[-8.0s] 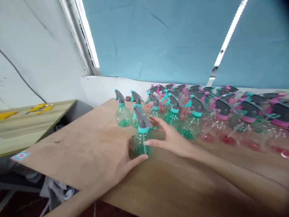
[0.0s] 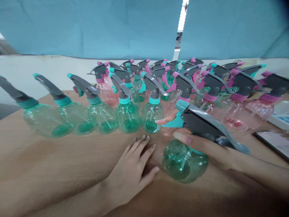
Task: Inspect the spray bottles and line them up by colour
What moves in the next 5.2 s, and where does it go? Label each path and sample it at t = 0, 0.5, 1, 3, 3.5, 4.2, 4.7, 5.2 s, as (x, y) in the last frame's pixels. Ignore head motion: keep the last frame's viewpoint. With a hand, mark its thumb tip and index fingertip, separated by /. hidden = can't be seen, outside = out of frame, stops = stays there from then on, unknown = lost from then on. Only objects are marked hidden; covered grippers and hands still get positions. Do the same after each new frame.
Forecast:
right hand: (175, 136)/(167, 143) (173, 135)/(161, 129) (172, 135)/(162, 123) (178, 133)/(167, 131) (175, 133)/(164, 123) (175, 132)/(164, 122) (175, 133)/(166, 123) (176, 132)/(166, 130)

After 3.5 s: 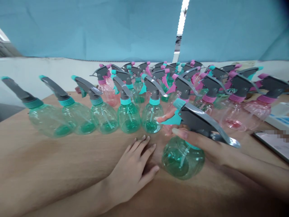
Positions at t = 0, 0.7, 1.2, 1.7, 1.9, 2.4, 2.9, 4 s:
green spray bottle with grey and teal trigger: (186, 150) (187, 150) (187, 150) (188, 150) (189, 150) (196, 152) (194, 152) outside
left hand: (157, 168)/(156, 147) (157, 168)/(155, 146) (157, 167)/(156, 146) (156, 167)/(156, 146) (157, 167)/(155, 146) (155, 163)/(159, 151) (162, 172)/(164, 145) outside/(22, 183)
right hand: (174, 132)/(163, 122) (174, 131)/(163, 122) (174, 132)/(166, 123) (175, 131)/(166, 129) (173, 132)/(165, 128) (175, 130)/(182, 135) (173, 129)/(167, 120) outside

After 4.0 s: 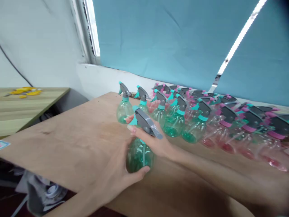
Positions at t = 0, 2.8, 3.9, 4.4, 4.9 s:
green spray bottle with grey and teal trigger: (140, 149) (108, 103) stops
green spray bottle with grey and teal trigger: (125, 108) (130, 140) (222, 155) (226, 153) (231, 151)
left hand: (145, 165)/(137, 135) (135, 155)/(132, 131) (234, 185)/(215, 144) (211, 184)/(199, 149) (211, 181)/(199, 150)
right hand: (130, 130)/(130, 122) (131, 149)/(131, 131) (224, 138)/(214, 130) unknown

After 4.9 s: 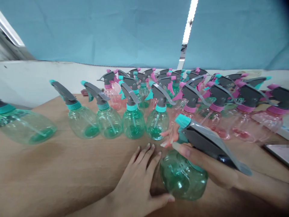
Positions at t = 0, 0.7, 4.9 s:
green spray bottle with grey and teal trigger: (187, 168) (184, 159) (186, 159)
left hand: (175, 201)/(164, 155) (166, 188)/(161, 159) (166, 186)/(162, 158)
right hand: (177, 149)/(175, 149) (174, 139)/(163, 135) (175, 140)/(164, 130)

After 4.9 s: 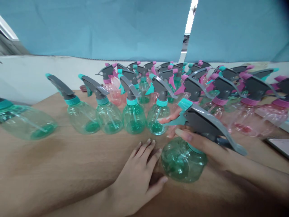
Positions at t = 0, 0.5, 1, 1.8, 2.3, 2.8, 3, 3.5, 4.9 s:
right hand: (176, 134)/(165, 124) (175, 133)/(169, 124) (178, 131)/(177, 132) (177, 134)/(170, 125) (180, 133)/(172, 138) (179, 131)/(170, 129) (180, 133)/(172, 135) (179, 132)/(171, 129) unknown

